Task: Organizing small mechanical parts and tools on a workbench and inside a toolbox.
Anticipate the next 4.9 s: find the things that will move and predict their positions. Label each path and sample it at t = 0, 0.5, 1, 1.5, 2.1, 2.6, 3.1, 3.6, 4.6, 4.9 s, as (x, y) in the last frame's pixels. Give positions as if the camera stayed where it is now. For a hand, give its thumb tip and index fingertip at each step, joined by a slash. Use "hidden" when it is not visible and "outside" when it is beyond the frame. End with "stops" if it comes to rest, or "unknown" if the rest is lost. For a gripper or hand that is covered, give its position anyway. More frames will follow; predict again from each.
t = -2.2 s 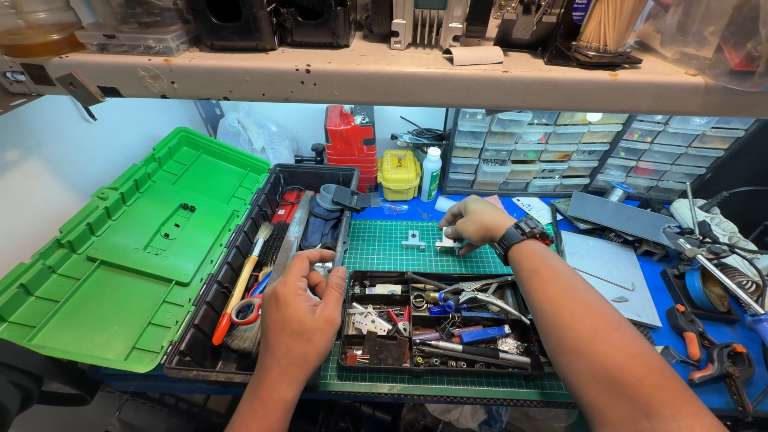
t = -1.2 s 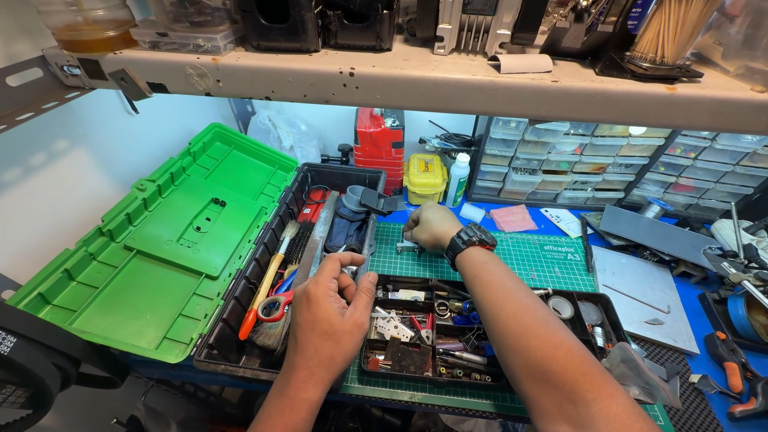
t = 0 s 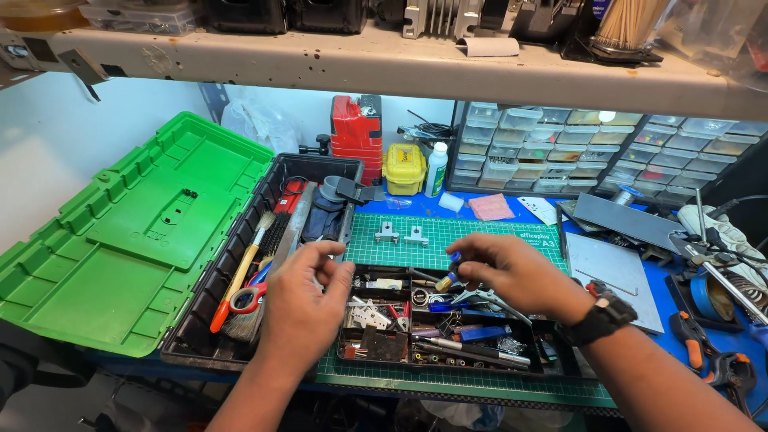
brass and blue elbow fitting: (450, 276) (458, 271) (448, 277) (457, 251) (450, 223) (443, 229) (450, 234) stops
left hand: (350, 267)/(341, 251) (443, 289)/(445, 267) (438, 287)/(429, 250) (434, 281)/(415, 229) (344, 284)/(320, 251) (346, 286)/(324, 253) (346, 285)/(323, 253) (347, 287)/(323, 254) (465, 313)/(458, 279) (462, 319)/(459, 292)
right hand: (459, 274)/(447, 256) (480, 277)/(468, 257) (479, 305)/(473, 261) (471, 277)/(472, 248) (455, 235)/(462, 227) (449, 242)/(454, 229) (496, 229)/(500, 224) (494, 304)/(509, 306) (500, 341)/(519, 283) (511, 336)/(518, 301)

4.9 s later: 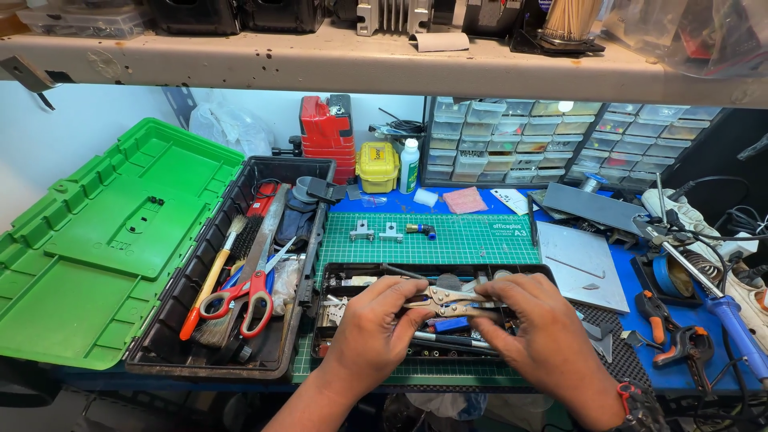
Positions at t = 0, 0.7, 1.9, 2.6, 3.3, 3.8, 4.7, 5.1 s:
silver locking pliers: (454, 301) (444, 284) (289, 270) stops
dark metal rod tool: (402, 271) (402, 271) (402, 271) (402, 271) (437, 267) (465, 263) (479, 213) (461, 222)
left hand: (428, 309)/(424, 283) (438, 299)/(447, 289) (296, 275)/(284, 269) (312, 251)/(305, 233) (375, 315)/(371, 292) (403, 293)/(398, 266) (402, 295)/(393, 303) (400, 299)/(390, 305)
right hand: (478, 323)/(483, 288) (465, 321)/(477, 292) (495, 358)/(509, 322) (509, 339)/(518, 308) (390, 275)/(390, 263) (488, 247)/(483, 237) (497, 215)/(496, 214) (474, 226)/(473, 222)

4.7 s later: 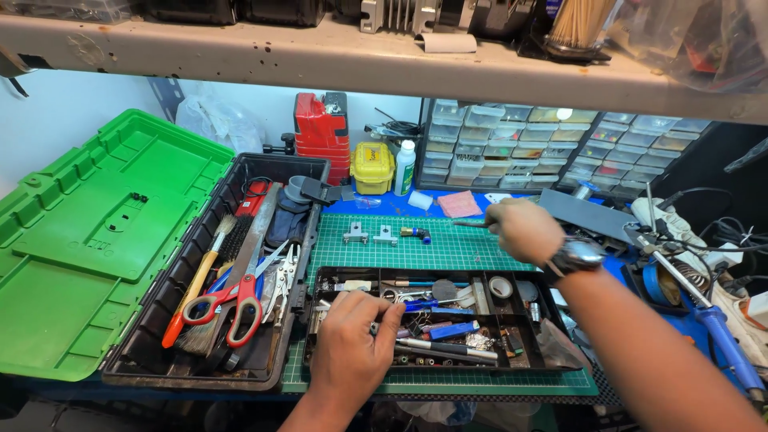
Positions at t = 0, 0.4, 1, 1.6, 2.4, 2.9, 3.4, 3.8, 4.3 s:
dark metal rod tool: (475, 223) (456, 232) stops
dark round disc: (444, 290) (444, 290) (444, 290) (444, 290) (456, 293) (445, 316) (439, 325) (217, 284) hidden
left hand: (399, 308)/(390, 316) (397, 312)/(386, 317) (391, 307)/(383, 311) (383, 305)/(379, 306) (382, 303)/(379, 292) (445, 326)/(440, 302) (442, 328)/(440, 311) (207, 285)/(206, 264) (261, 348)/(268, 340)
right hand: (493, 226)/(492, 224) (469, 236)/(469, 232) (473, 239)/(466, 221) (465, 254)/(453, 244) (465, 293)/(462, 286) (462, 323)/(446, 308) (461, 352)/(459, 331) (501, 362)/(507, 338) (494, 364)/(499, 344)

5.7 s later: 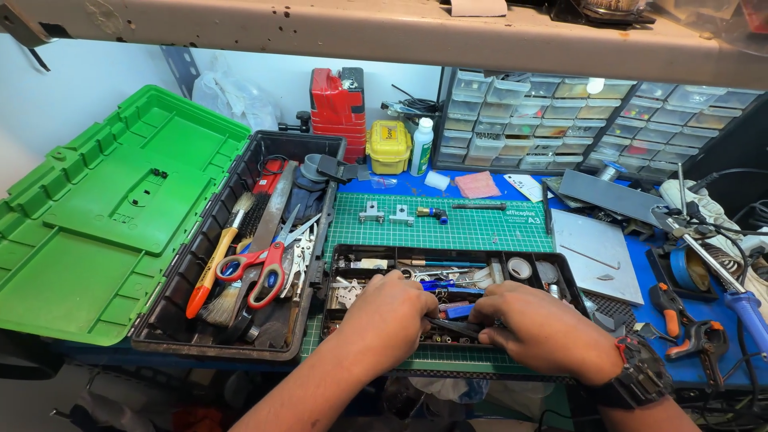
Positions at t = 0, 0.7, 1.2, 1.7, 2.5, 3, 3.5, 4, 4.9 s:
silver and black craft knife: (462, 328) (477, 276) (512, 216) (487, 214) (492, 208) stops
slim black pen tool: (446, 324) (442, 289) (439, 287) (445, 280) (427, 250) (513, 209) (501, 217) (498, 218) (509, 218)
left hand: (425, 328)/(430, 319) (407, 283)/(408, 275) (403, 294)/(400, 287) (401, 297)/(397, 289) (415, 276)/(415, 261) (420, 286)/(410, 254) (411, 288)/(404, 263) (411, 288)/(404, 264) (390, 279)/(385, 259)
right hand: (484, 342)/(472, 322) (498, 297)/(495, 299) (531, 224)/(527, 214) (500, 219)/(500, 210) (479, 287)/(469, 269) (531, 219)/(529, 215) (513, 227)/(509, 223) (508, 226)/(508, 222) (455, 267)/(454, 269)

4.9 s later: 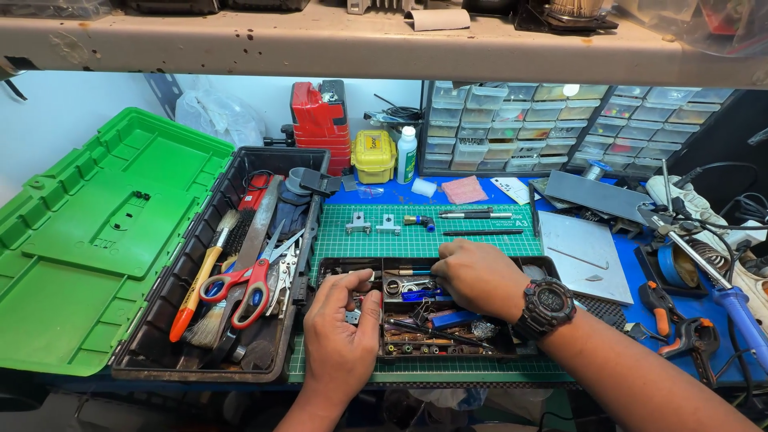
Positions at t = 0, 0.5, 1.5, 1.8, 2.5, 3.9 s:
slim black pen tool: (482, 233) (482, 233) (482, 233) (482, 233) (482, 233) (467, 221)
teal pencil with pale tip: (420, 272) (420, 274) (446, 257) (452, 255) (477, 239) (470, 225)
right hand: (443, 278)/(442, 280) (445, 283)/(441, 279) (457, 270)/(462, 255) (471, 263)/(476, 242) (500, 241)/(496, 236) (485, 228)/(493, 222)

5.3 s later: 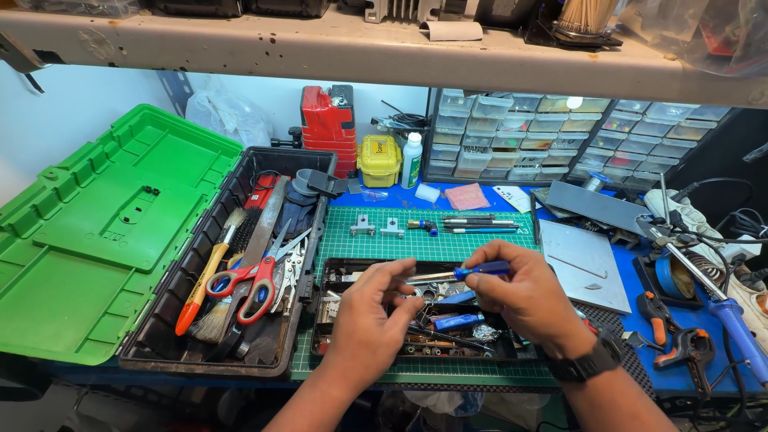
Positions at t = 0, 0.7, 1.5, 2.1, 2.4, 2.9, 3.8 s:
small blue screwdriver: (470, 271) (465, 313) (486, 232) stops
thin silver metal rod: (425, 280) (425, 280) (425, 280) (425, 280) (425, 280) (425, 280) (441, 277)
left hand: (416, 298)/(412, 265) (436, 316)/(433, 309) (390, 292)/(382, 299) (385, 289)/(381, 296) (376, 282)/(372, 288) (371, 283)/(369, 287) (394, 275)/(399, 273)
right hand: (471, 280)/(468, 271) (477, 327)/(474, 304) (499, 240)/(500, 229) (493, 241)/(492, 225) (460, 273)/(453, 268) (445, 284)/(455, 274) (494, 292)/(486, 265)

